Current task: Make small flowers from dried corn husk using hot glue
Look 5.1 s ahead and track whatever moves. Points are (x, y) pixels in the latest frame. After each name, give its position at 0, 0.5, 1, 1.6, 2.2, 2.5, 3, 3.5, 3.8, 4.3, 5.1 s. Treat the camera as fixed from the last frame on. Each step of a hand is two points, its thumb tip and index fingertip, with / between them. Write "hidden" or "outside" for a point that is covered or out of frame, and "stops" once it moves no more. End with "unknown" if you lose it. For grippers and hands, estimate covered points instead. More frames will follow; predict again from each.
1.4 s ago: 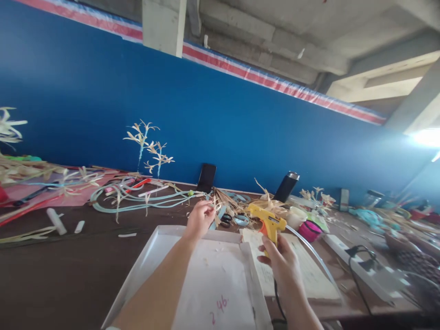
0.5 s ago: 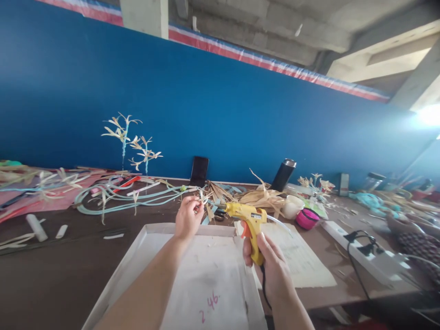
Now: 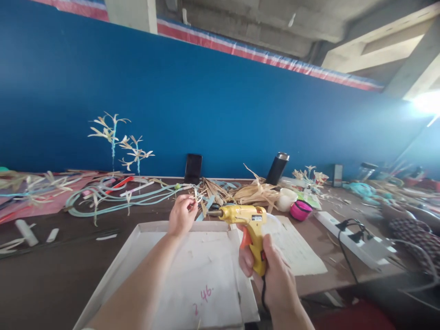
yellow hot glue gun: (250, 219) (248, 214) (244, 215) (245, 217) (248, 217) (251, 211) (252, 194) (216, 198) (222, 187) (221, 191) (210, 196)
small corn husk flower: (197, 197) (196, 199) (197, 197) (196, 199) (196, 199) (196, 199) (192, 195) (190, 194) (192, 194) (190, 193) (185, 191)
left hand: (196, 203)/(195, 205) (196, 204)/(196, 205) (196, 203)/(196, 205) (197, 204)/(196, 207) (197, 204)/(197, 207) (196, 204)/(197, 205) (192, 199)/(194, 200) (190, 197)/(191, 200) (191, 199)/(192, 200) (188, 197)/(189, 199) (186, 194)/(188, 197)
right hand: (267, 236)/(245, 239) (265, 239)/(252, 250) (255, 246)/(241, 243) (256, 253)/(242, 245) (257, 248)/(244, 241) (250, 234)/(250, 238) (238, 204)/(242, 206) (208, 207)/(211, 209) (213, 194)/(217, 199) (211, 195)/(217, 201) (202, 205)/(209, 214)

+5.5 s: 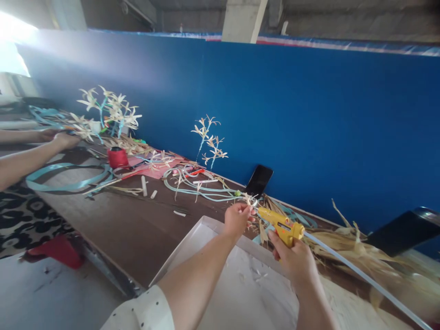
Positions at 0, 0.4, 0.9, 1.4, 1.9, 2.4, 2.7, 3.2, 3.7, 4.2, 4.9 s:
right hand: (270, 231)/(274, 248) (271, 231)/(273, 241) (270, 232)/(272, 239) (269, 231)/(272, 245) (268, 230)/(277, 254) (269, 229)/(275, 256) (269, 228)/(276, 256) (270, 228)/(275, 253) (269, 229)/(276, 256) stops

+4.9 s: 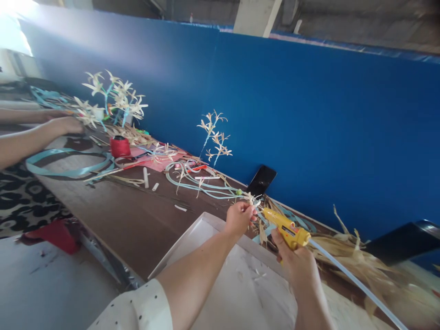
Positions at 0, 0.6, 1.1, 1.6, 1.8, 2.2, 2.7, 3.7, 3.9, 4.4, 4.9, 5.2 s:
right hand: (273, 230)/(278, 258) (272, 230)/(275, 253) (270, 230)/(275, 256) (270, 230)/(275, 257) (270, 231)/(275, 255) (275, 229)/(279, 252) (274, 230)/(275, 246) (269, 230)/(276, 255) (269, 230)/(275, 253) (270, 229)/(274, 253) (270, 229)/(277, 245) (270, 229)/(276, 249)

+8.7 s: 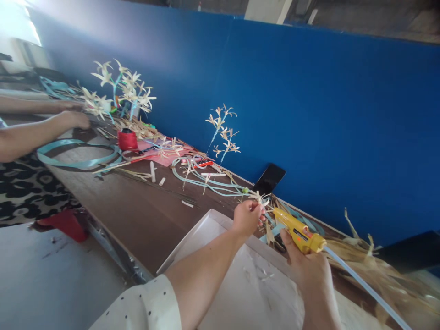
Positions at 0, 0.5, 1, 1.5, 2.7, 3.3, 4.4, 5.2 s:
right hand: (282, 230)/(287, 250) (281, 231)/(285, 247) (280, 231)/(283, 246) (279, 231)/(286, 255) (279, 230)/(285, 252) (282, 230)/(283, 237) (282, 231)/(282, 237) (280, 228)/(279, 243)

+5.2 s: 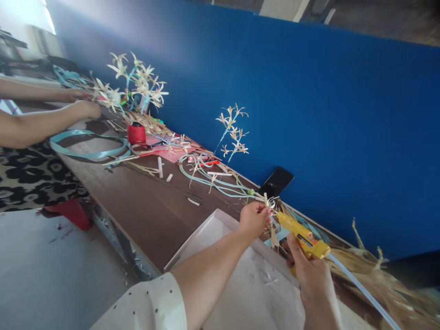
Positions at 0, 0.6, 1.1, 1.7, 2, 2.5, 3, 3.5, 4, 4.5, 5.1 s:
right hand: (289, 234)/(286, 249) (288, 234)/(291, 245) (288, 235)/(291, 256) (288, 235)/(292, 260) (286, 235)/(291, 259) (287, 235)/(291, 256) (289, 235)/(291, 255) (289, 235)/(292, 261) (287, 235)/(291, 254) (289, 235)/(293, 259) (289, 236)/(292, 261)

